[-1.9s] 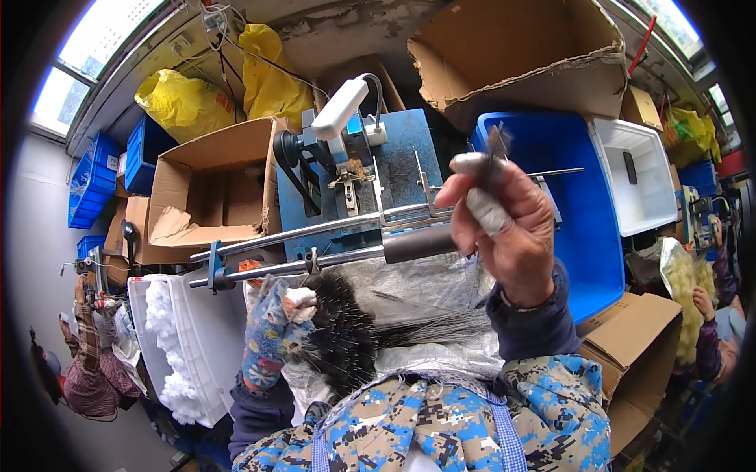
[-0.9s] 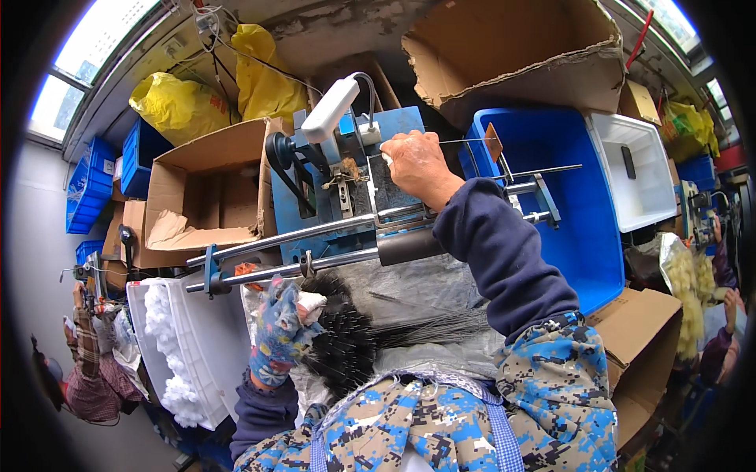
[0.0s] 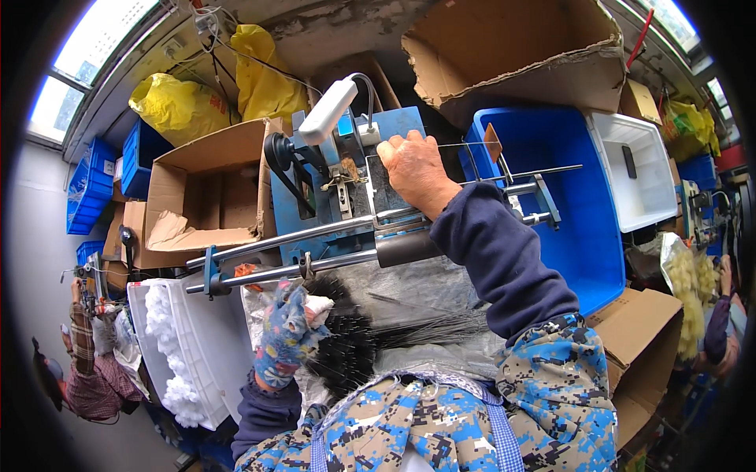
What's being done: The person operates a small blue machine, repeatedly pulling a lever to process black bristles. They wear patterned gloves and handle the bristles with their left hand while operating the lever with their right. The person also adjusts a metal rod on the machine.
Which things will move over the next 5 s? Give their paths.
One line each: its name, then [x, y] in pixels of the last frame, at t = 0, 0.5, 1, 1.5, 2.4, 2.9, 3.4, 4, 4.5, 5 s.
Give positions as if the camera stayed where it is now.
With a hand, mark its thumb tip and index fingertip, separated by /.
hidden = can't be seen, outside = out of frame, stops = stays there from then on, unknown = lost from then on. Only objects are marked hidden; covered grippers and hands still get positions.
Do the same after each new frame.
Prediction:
small black bristle brush: hidden hidden [386, 176] hidden hidden hidden [234, 227] hidden hidden hidden
left hand: [321, 329]/[318, 301] [323, 327]/[325, 301] [326, 322]/[323, 300] [415, 228]/[430, 189] [502, 141]/[502, 121] [497, 147]/[504, 115] [241, 276]/[245, 265] [313, 323]/[311, 306] [305, 321]/[305, 304] [323, 321]/[322, 306]
right hand: [394, 161]/[389, 157] [389, 158]/[385, 157] [410, 194]/[414, 156] [402, 194]/[406, 165] [401, 203]/[399, 176] [393, 208]/[389, 180] [444, 170]/[440, 166] [442, 209]/[424, 197] [387, 166]/[387, 158] [389, 164]/[389, 151]

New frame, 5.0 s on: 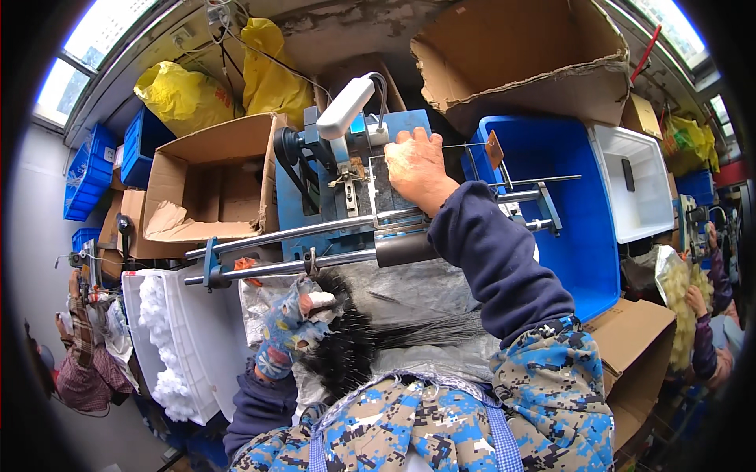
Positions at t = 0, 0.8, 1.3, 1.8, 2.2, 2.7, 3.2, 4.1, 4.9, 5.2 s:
sliding carriage with gray cylindrical handle: [411, 249] [354, 257] [425, 247] [419, 248] [419, 248] [419, 248] [419, 248] [357, 258] [415, 248] [415, 248]
small black bristle brush: [461, 146] [395, 155] hidden hidden hidden hidden hidden hidden hidden hidden
small black bristle brush: hidden [302, 322] [305, 281] [322, 296] [465, 150] [461, 149] [458, 146] [396, 155] hidden hidden
small black bristle brush: hidden hidden hidden hidden hidden hidden hidden hidden [273, 284] [332, 292]
left hand: [323, 319]/[324, 304] [300, 329]/[295, 319] [299, 301]/[297, 282] [355, 334]/[347, 307] [300, 295]/[296, 282] [294, 310]/[293, 296] [314, 312]/[314, 297] [315, 309]/[317, 303] [284, 303]/[280, 298] [353, 321]/[352, 309]
right hand: [394, 165]/[395, 153] [346, 203]/[364, 161] [437, 162]/[433, 149] [361, 322]/[345, 301] [400, 162]/[396, 159] [400, 163]/[396, 159] [392, 164]/[390, 156] [350, 201]/[366, 162] [462, 201]/[458, 201] [371, 310]/[356, 299]

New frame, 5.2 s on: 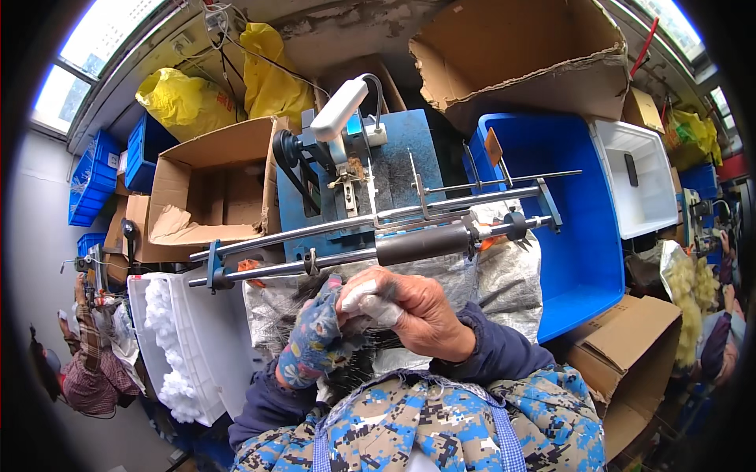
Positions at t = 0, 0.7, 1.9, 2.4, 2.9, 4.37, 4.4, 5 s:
sliding carriage with gray cylindrical handle: [422, 245] [422, 245] [422, 245] [415, 246] [357, 257] [422, 244] stops
small black bristle brush: [333, 290] [463, 152] [456, 145] [390, 175] [399, 154] hidden hidden hidden
left hand: [354, 319]/[354, 307] [297, 321]/[298, 297] [331, 329]/[317, 292] [341, 322]/[334, 300] [331, 319]/[326, 301] [345, 326]/[342, 303] [344, 327]/[341, 303] [350, 324]/[349, 303]
right hand: [371, 308]/[356, 297] [396, 165]/[396, 159] [393, 163]/[390, 159] [409, 197]/[418, 162] [352, 202]/[368, 161] [488, 238]/[483, 228] [488, 238]/[482, 230] [481, 237]/[472, 230]

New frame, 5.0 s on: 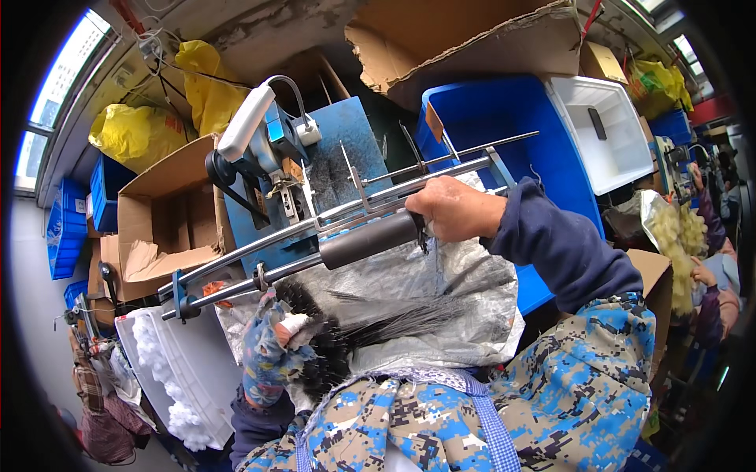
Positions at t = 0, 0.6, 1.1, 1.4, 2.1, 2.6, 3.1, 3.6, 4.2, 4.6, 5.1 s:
sliding carriage with gray cylindrical handle: [367, 241] [352, 245] [347, 248] [336, 252] [337, 249] [337, 249] [337, 249] [337, 249] [338, 249] [357, 242] [366, 236]
small white cloth strip: hidden hidden hidden hidden hidden hidden hidden hidden [393, 237] [408, 237] [407, 229]
left hand: [309, 334]/[301, 314] [307, 334]/[302, 318] [301, 335]/[293, 319] [302, 337]/[292, 319] [285, 348]/[278, 335] [292, 348]/[287, 332] [297, 348]/[290, 330] [291, 338]/[289, 326] [302, 282]/[300, 244] [317, 264]/[326, 231] [344, 273]/[349, 240]
right hand: [433, 220]/[421, 214] [410, 230]/[410, 221] [409, 246]/[406, 230] [395, 229]/[397, 228] [437, 218]/[426, 203] [410, 210]/[414, 213] [413, 239]/[412, 231] [448, 216]/[443, 193] [416, 238]/[400, 214] [430, 239]/[411, 214] [417, 247]/[415, 224]

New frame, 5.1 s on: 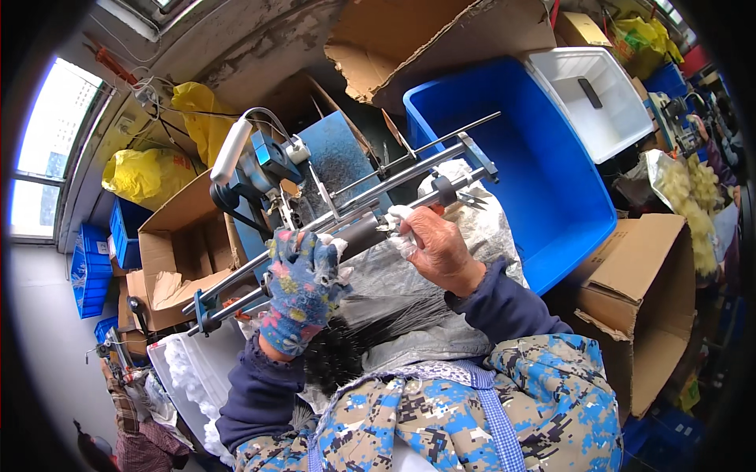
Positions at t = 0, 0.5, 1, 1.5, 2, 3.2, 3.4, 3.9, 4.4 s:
left hand: [339, 274]/[337, 242] [380, 252]/[383, 211] [367, 248]/[364, 218] [333, 267]/[339, 241] [332, 267]/[337, 241] [329, 275]/[330, 243] [329, 272]/[330, 242] [341, 270]/[335, 236] [370, 248]/[377, 219]
right hand: [407, 241]/[399, 219] [407, 253]/[403, 237] [405, 241]/[399, 229] [402, 209]/[401, 207] [400, 204]/[395, 206] [392, 227]/[392, 217] [398, 232]/[397, 224] [410, 251]/[410, 237] [389, 241]/[398, 253]

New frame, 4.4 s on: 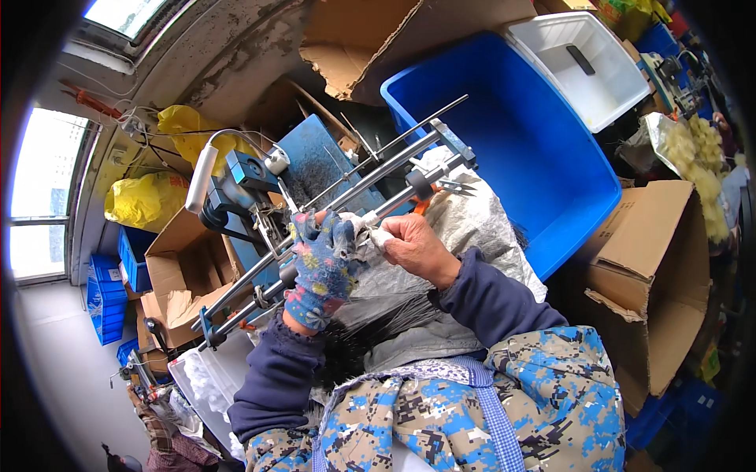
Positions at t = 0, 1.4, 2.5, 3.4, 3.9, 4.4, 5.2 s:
left hand: [358, 250]/[358, 220] [354, 246]/[358, 227] [355, 243]/[360, 214] [352, 230]/[358, 222] [356, 230]/[362, 222] [359, 231]/[364, 219] [354, 242]/[361, 220]
right hand: [374, 241]/[384, 253] [371, 238]/[372, 226] [370, 243]/[375, 229] stops

